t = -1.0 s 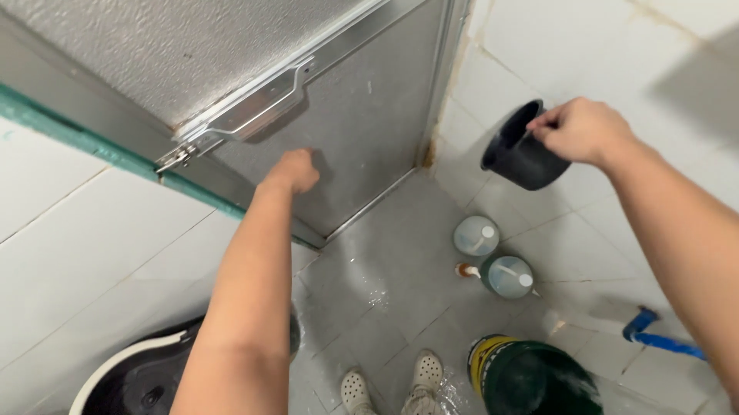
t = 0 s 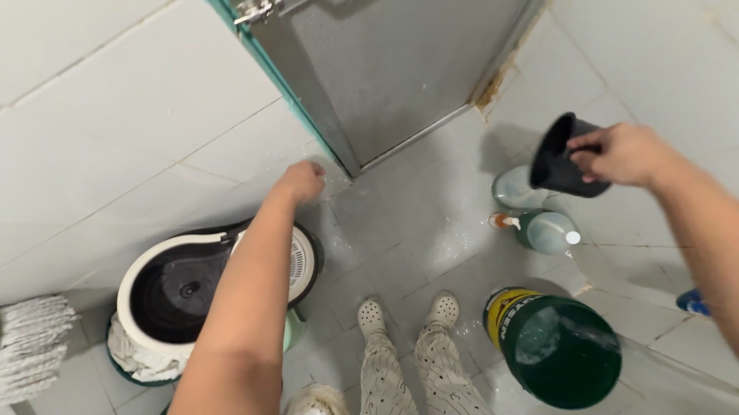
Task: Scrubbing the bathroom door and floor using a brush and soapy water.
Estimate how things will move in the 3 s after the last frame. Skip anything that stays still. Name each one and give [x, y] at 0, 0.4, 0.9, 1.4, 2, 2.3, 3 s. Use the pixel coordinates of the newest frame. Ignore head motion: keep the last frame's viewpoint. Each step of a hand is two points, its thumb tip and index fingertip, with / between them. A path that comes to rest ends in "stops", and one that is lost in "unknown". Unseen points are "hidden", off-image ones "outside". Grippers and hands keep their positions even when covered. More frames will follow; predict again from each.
black plastic water dipper: [568, 157] [419, 166] [388, 164] [474, 214] [585, 263] [602, 309] [575, 347]
left hand: [317, 182]/[322, 173] [338, 196]/[338, 184] [352, 149]/[367, 163] [495, 232]/[489, 215] [525, 228]/[526, 211] [564, 260]/[572, 243] [560, 292]/[569, 284]
right hand: [575, 161]/[568, 151] [409, 200]/[400, 191] [385, 211]/[376, 195] [478, 260]/[484, 247] [562, 291]/[571, 288] [575, 326]/[583, 326] [586, 333]/[595, 330]

